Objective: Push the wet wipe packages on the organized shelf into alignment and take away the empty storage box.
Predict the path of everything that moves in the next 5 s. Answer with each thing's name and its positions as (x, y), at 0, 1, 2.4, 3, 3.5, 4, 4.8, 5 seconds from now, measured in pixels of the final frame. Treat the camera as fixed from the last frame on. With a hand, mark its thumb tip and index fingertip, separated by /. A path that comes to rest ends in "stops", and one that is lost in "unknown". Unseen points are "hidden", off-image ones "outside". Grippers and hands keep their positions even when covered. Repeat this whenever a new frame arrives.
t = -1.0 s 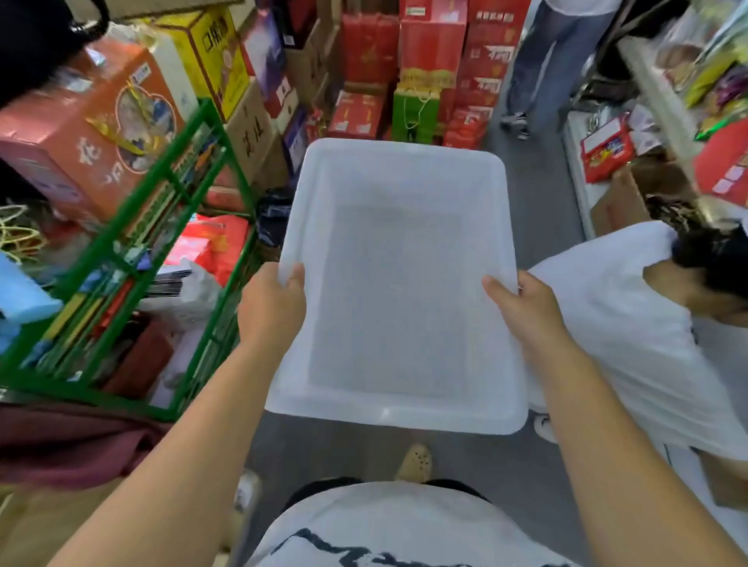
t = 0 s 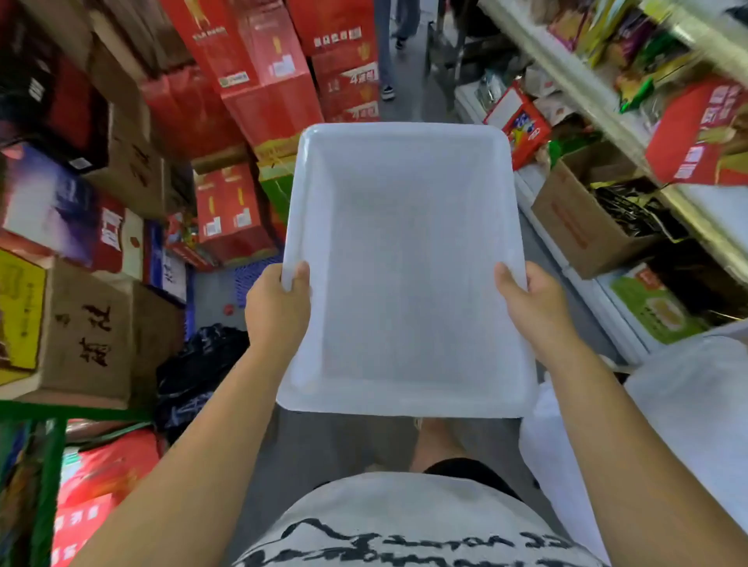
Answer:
translucent white plastic storage box: (406, 271) (467, 9) outside outside outside outside outside outside
left hand: (299, 263)/(299, 285) outside/(400, 12) outside outside outside outside outside outside
right hand: (500, 264)/(493, 273) (528, 1)/(524, 11) outside outside outside outside outside outside

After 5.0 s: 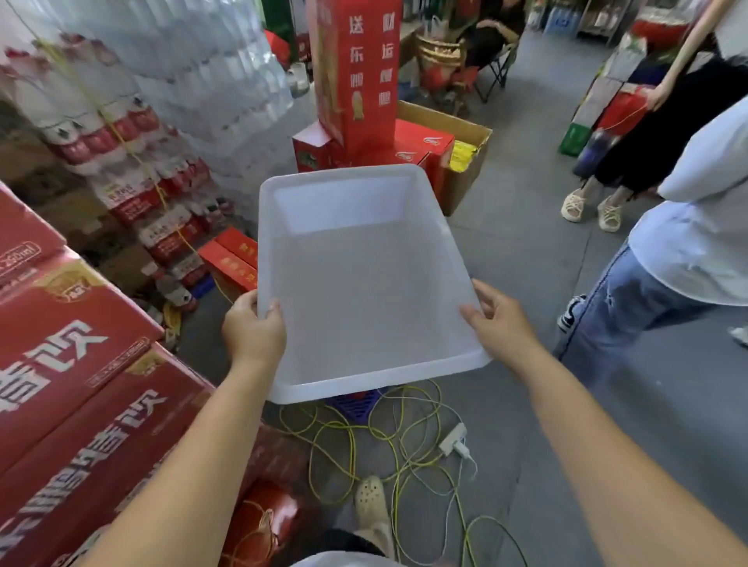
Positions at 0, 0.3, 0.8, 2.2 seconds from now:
translucent white plastic storage box: (363, 284) (335, 269) (306, 258) (319, 240)
left hand: (273, 299)/(272, 290) (262, 297)/(263, 294) (261, 297)/(259, 297) (305, 280)/(284, 272)
right hand: (464, 308)/(460, 282) (416, 279)/(409, 259) (367, 247)/(358, 236) (370, 242)/(376, 228)

